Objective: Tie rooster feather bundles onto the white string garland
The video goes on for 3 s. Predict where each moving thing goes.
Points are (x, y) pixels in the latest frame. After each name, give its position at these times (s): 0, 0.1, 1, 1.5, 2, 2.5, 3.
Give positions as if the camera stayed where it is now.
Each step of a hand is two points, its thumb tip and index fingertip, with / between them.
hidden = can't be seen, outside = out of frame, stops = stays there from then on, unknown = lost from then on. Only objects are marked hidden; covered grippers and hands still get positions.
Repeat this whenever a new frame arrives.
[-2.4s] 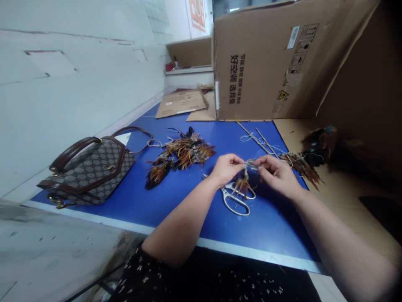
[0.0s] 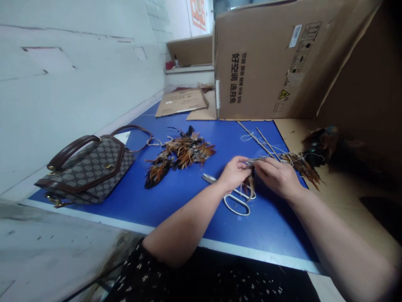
small brown rooster feather bundle: (249, 179) (250, 179) (244, 168) stops
left hand: (253, 172)/(249, 161) (253, 170)/(249, 161) (250, 168)/(252, 166) (250, 166)/(251, 167) stops

